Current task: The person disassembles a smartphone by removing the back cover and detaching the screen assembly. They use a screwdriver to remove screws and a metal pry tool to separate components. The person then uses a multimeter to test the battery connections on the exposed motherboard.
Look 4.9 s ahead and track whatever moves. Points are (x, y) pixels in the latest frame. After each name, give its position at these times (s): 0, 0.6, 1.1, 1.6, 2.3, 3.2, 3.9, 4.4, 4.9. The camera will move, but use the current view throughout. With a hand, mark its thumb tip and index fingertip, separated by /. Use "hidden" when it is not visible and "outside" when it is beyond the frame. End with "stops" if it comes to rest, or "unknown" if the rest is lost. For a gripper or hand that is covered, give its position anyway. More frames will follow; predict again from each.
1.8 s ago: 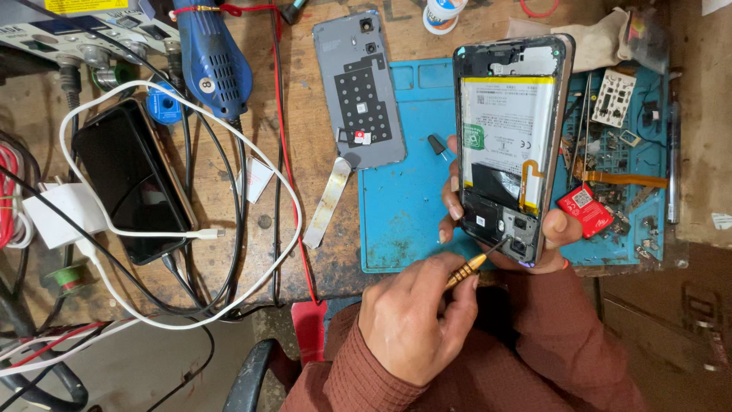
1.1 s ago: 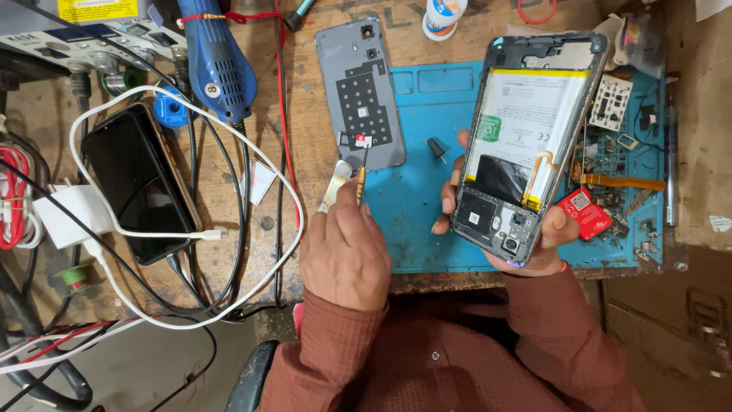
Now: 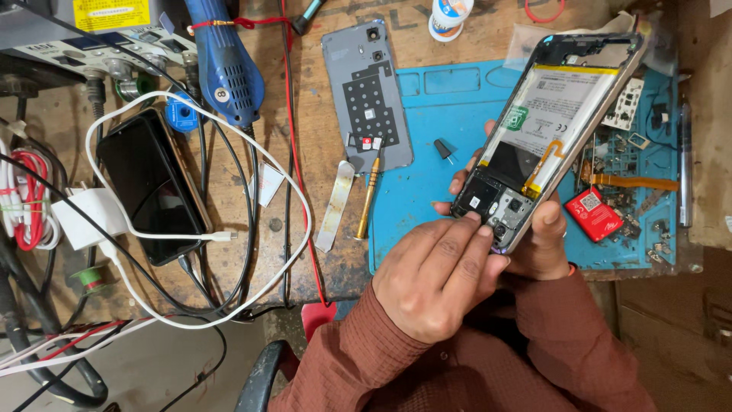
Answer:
opened smartphone with white battery: (544, 140) (548, 140) (548, 148) (561, 160) (552, 157) (527, 181) (518, 205) (522, 199) (524, 192)
smartphone mid-frame housing: (546, 141) (549, 141) (549, 149) (561, 163) (552, 158) (527, 183) (518, 208) (521, 201) (524, 193)
left hand: (496, 256)/(481, 227) (497, 251)/(478, 225) (476, 241)/(473, 231) (475, 252)/(483, 249) (457, 247)/(460, 228) (467, 284)/(485, 268) (467, 289)/(472, 282) (452, 279)/(443, 279) (502, 324)/(412, 204)
right hand: (554, 212)/(491, 127) (547, 212)/(496, 128) (553, 209)/(492, 128) (578, 235)/(495, 137) (581, 221)/(517, 120) (598, 221)/(512, 150) (593, 239)/(498, 159) (585, 245)/(490, 152) (546, 263)/(490, 157)

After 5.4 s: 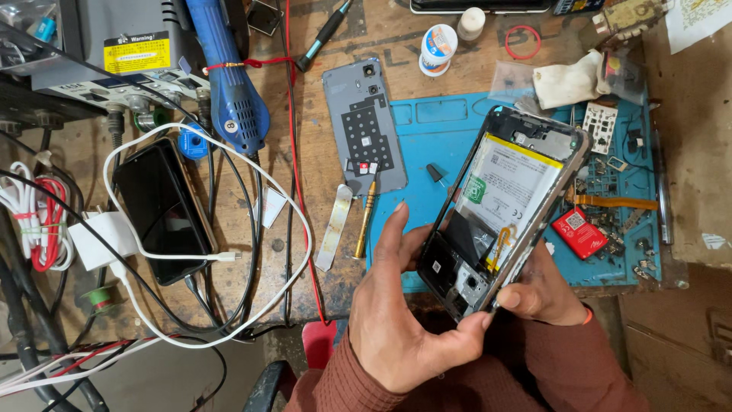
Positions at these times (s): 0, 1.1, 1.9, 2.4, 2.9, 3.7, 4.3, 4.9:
opened smartphone with white battery: (503, 213) (507, 209) (498, 198) (498, 158) (484, 182) (483, 194) (480, 193) (518, 204)
gold precision screwdriver: (366, 217) (366, 217) hidden hidden hidden hidden hidden (370, 195)
smartphone mid-frame housing: (503, 214) (507, 210) (494, 198) (494, 158) (480, 181) (482, 194) (479, 193) (518, 206)
left hand: (479, 321)/(396, 206) (481, 303)/(392, 214) (558, 199)/(516, 60) (554, 154)/(546, 67) (531, 178)/(525, 106) (543, 205)/(498, 102) (536, 186)/(486, 104) (379, 204)/(356, 196)
right hand: (509, 294)/(476, 189) (514, 270)/(471, 182) (479, 272)/(467, 188) (471, 249)/(482, 157) (471, 270)/(458, 193) (475, 274)/(459, 184) (481, 273)/(451, 189) (549, 269)/(455, 182)

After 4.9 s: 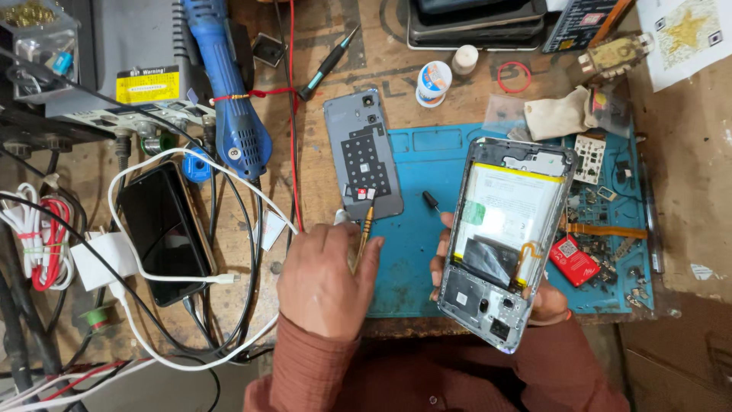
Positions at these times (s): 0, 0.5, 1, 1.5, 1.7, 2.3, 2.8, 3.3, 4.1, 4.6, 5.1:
opened smartphone with white battery: (504, 238) (494, 246) (491, 255) (487, 256) (483, 256) (474, 255) (468, 257) (465, 255) (465, 258) stops
gold precision screwdriver: (366, 229) (357, 245) (416, 236) (410, 233) (402, 232) (387, 223) (376, 220) (373, 225) stops
smartphone mid-frame housing: (504, 240) (494, 248) (491, 257) (487, 258) (483, 258) (474, 257) (468, 259) (465, 258) (465, 261) stops
left hand: (374, 238)/(352, 230) (359, 267)/(349, 254) (421, 253)/(410, 225) (412, 253)/(403, 225) (400, 248)/(395, 221) (395, 236)/(387, 217) (392, 230)/(378, 216) (391, 237)/(376, 214) (386, 228)/(371, 222) (387, 235)/(372, 221) (400, 236)/(380, 225)
right hand: (534, 302)/(446, 216) (517, 304)/(447, 211) (514, 318)/(450, 234) (517, 316)/(448, 239) (509, 316)/(448, 236) (495, 319)/(445, 238) (491, 319)/(460, 225) (490, 317)/(454, 224) stops

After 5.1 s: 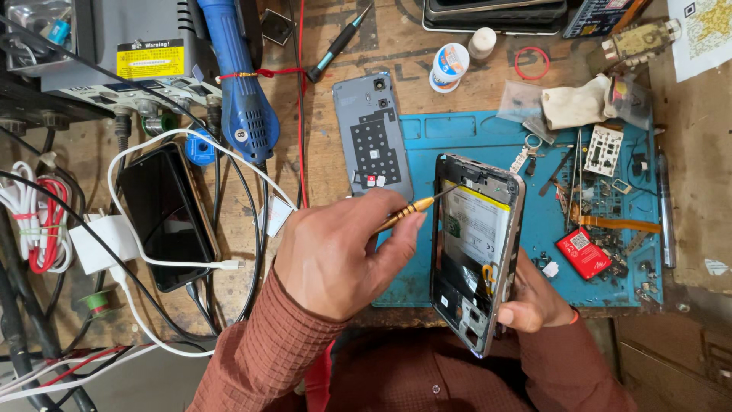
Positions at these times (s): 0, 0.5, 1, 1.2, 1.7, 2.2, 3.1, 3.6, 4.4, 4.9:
opened smartphone with white battery: (476, 252) (478, 247) (516, 227) (515, 226) (516, 211) (518, 209) (542, 207) (537, 229) (521, 202) (508, 213)
smartphone mid-frame housing: (476, 254) (478, 250) (515, 231) (514, 228) (515, 213) (516, 211) (536, 207) (538, 226) (523, 197) (495, 205)
left hand: (419, 224)/(397, 212) (405, 218)/(393, 217) (405, 242)/(396, 220) (437, 271)/(411, 232) (470, 302)/(468, 266) (461, 287)/(456, 257) (479, 330)/(468, 318) (538, 337)/(446, 164) (566, 218)/(526, 103) (548, 202)/(496, 107)
right hand: (505, 310)/(466, 216) (511, 304)/(463, 214) (546, 283)/(488, 183) (546, 275)/(490, 181) (553, 255)/(477, 192) (551, 259)/(472, 192) (533, 266)/(488, 195) (520, 243)/(493, 182) (478, 273)/(475, 185) (481, 275)/(469, 189)

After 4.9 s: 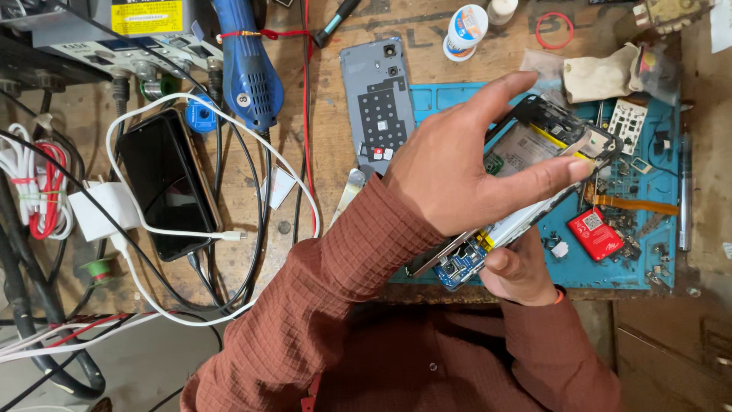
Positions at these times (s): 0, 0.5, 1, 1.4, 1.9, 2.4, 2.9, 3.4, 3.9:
opened smartphone with white battery: (526, 192) (523, 186) (534, 200) (536, 193) (531, 196) (542, 184) (536, 194) (541, 200) (548, 198)
smartphone mid-frame housing: (515, 183) (513, 186) (527, 192) (526, 183) (518, 193) (517, 207) (503, 155) (523, 162) (530, 170)
left hand: (578, 181)/(525, 73) (586, 201)/(524, 88) (434, 271)/(450, 228) (432, 259)/(445, 223) (417, 261)/(432, 216) (413, 253)/(410, 225) (422, 233)/(433, 205) (438, 245)/(451, 213) (494, 295)/(489, 277)
right hand: (495, 257)/(485, 166) (507, 246)/(484, 162) (535, 245)/(480, 170) (545, 240)/(483, 161) (532, 243)/(488, 159) (527, 230)/(504, 153) (528, 249)/(494, 156) (529, 264)/(496, 161) (532, 259)/(501, 165)

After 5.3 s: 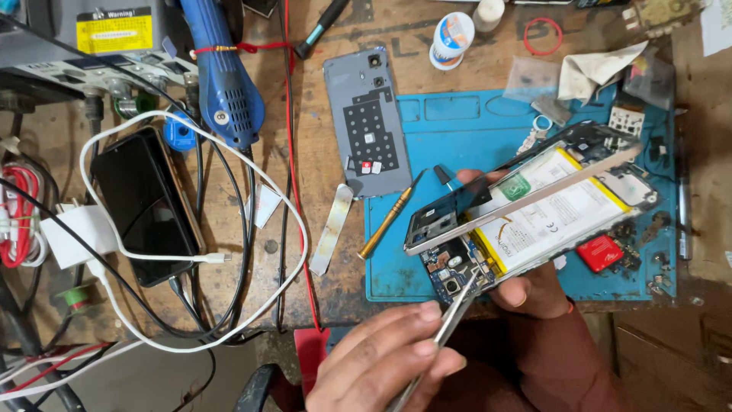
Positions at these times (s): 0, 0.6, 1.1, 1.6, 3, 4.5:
metal tweezers: (451, 320) (456, 306) (458, 313) (460, 308) (450, 303) (458, 304)
left hand: (460, 360)/(420, 344) (473, 357)/(445, 340) (471, 359)/(443, 343) (466, 351)/(447, 337) (455, 337)/(440, 328) (470, 330)/(459, 325)
right hand: (518, 296)/(493, 175) (501, 298)/(493, 174) (499, 297)/(492, 176) (495, 295)/(488, 175) (476, 291)/(488, 182) (478, 293)/(492, 183)

